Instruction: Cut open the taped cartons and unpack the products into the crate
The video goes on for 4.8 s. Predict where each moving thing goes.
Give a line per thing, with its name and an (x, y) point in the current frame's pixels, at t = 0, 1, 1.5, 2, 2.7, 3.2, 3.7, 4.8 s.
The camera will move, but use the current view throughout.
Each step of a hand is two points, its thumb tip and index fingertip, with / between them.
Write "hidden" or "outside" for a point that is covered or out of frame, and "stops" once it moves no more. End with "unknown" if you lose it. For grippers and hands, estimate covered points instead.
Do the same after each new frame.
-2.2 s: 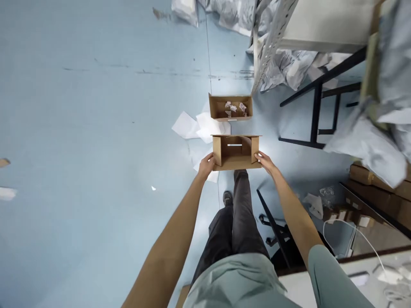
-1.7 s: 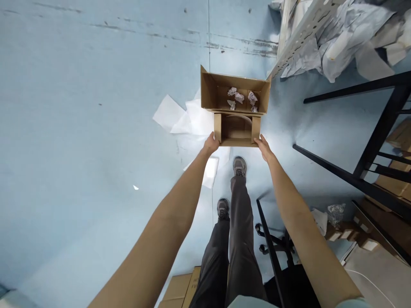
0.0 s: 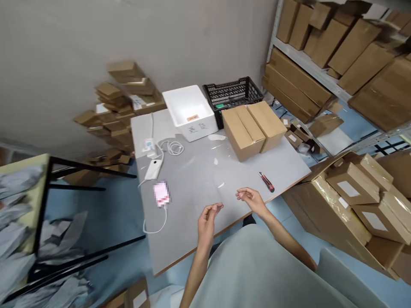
narrow taped carton with white label: (267, 122) (279, 124) (291, 141) (249, 163) (191, 209) (204, 206) (213, 197) (208, 196)
right hand: (238, 194)/(237, 193) (285, 141)/(287, 145) (308, 132)/(312, 136) (280, 160)/(284, 158) (231, 205)/(237, 189) (237, 191)/(240, 182) (242, 187)/(244, 181) (240, 176)/(244, 180)

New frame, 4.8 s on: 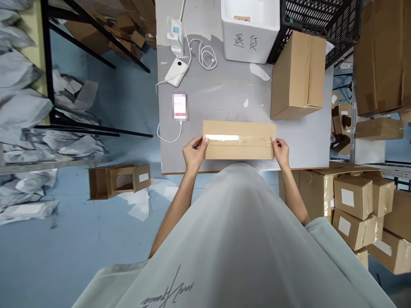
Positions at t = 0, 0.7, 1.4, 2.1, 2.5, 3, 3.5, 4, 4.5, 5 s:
narrow taped carton with white label: (240, 140) (239, 135) (234, 141) (245, 138) (237, 136) (250, 134) (256, 137) (233, 141) (246, 139) (256, 136)
left hand: (208, 138)/(205, 136) (212, 151)/(210, 145) (204, 143)/(206, 144) (219, 142)/(222, 142) (221, 148)/(218, 137) (221, 139)/(222, 140) (230, 145)/(229, 144) (207, 150)/(207, 146) (218, 142)/(221, 146) (237, 153)/(236, 139)
right hand: (273, 137)/(270, 143) (266, 150)/(264, 149) (261, 144)/(258, 145) (262, 148)/(268, 137) (256, 146)/(257, 130) (272, 142)/(270, 131) (285, 145)/(285, 136) (262, 143)/(256, 143) (279, 143)/(276, 139) (276, 143)/(273, 129)

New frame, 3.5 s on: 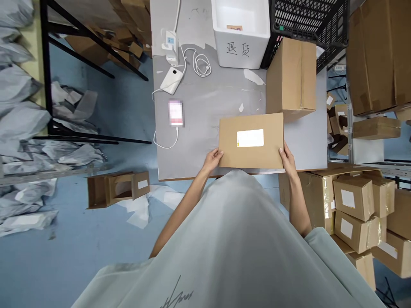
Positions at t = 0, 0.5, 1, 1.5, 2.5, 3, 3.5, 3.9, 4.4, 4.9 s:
narrow taped carton with white label: (251, 141) (229, 146) (241, 143) (250, 141) (251, 144) (232, 140) (234, 151) (231, 150) stops
wide taped carton: (292, 78) (292, 78) (292, 78) (292, 78) (292, 78) (292, 78) (292, 78) (292, 78) (297, 86) (308, 80)
left hand: (226, 150)/(225, 149) (203, 155)/(202, 152) (212, 147)/(216, 151) (230, 158)/(230, 145) (223, 135)/(227, 142) (179, 146)/(197, 147) (190, 147)/(198, 148) (269, 112)/(260, 103) unknown
right hand: (279, 148)/(280, 139) (257, 147)/(252, 147) (274, 146)/(272, 142) (268, 147)/(266, 133) (281, 144)/(282, 137) (271, 142)/(260, 140) (266, 148)/(262, 146) (308, 117)/(306, 117) (320, 96)/(321, 98) (322, 95)/(330, 89)

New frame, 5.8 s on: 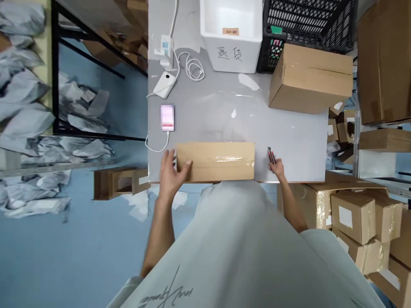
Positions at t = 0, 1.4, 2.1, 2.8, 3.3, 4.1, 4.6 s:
narrow taped carton with white label: (215, 162) (220, 162) (224, 162) (219, 162) (204, 161) (249, 161) (243, 163)
red and black utility knife: (272, 157) (183, 169) (201, 168) (267, 164) (274, 157) (279, 147) (228, 191)
left hand: (191, 163)/(176, 146) (189, 173)/(185, 150) (192, 175)/(187, 150) (200, 174)/(191, 149) (175, 172)/(165, 155) unknown
right hand: (270, 163)/(273, 161) (193, 173)/(190, 165) (209, 173)/(204, 165) (277, 169)/(268, 162) (269, 161)/(274, 164) (273, 154)/(279, 151) (225, 200)/(234, 180)

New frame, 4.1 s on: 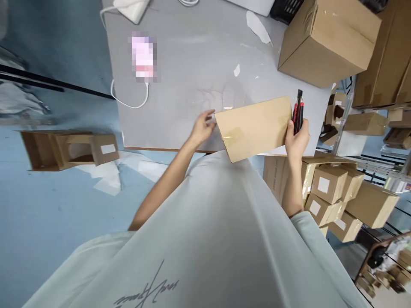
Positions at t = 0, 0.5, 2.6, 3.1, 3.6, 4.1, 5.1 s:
narrow taped carton with white label: (254, 129) (251, 128) (251, 126) (252, 123) (253, 123) (242, 125) (240, 118)
red and black utility knife: (298, 112) (247, 152) (294, 144) (285, 141) (284, 149) (296, 128) (284, 119)
right hand: (292, 118)/(293, 119) (244, 161)/(251, 142) (291, 151)/(296, 138) (283, 149)/(287, 135) (285, 165)/(285, 147) (293, 133)/(286, 137) (280, 124)/(280, 126)

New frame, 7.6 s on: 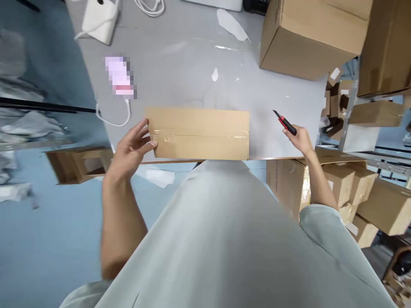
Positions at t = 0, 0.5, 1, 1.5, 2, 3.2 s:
narrow taped carton with white label: (198, 133) (199, 136) (233, 138) (213, 143) (213, 143) (219, 139)
red and black utility knife: (286, 123) (259, 125) (272, 131) (254, 149) (195, 166) (255, 162)
left hand: (165, 143)/(148, 119) (156, 139)/(151, 128) unknown
right hand: (279, 129)/(283, 133) (247, 130)/(252, 140) (267, 133)/(270, 136) (245, 153)/(252, 151) (194, 181)/(201, 158) (245, 174)/(260, 160)

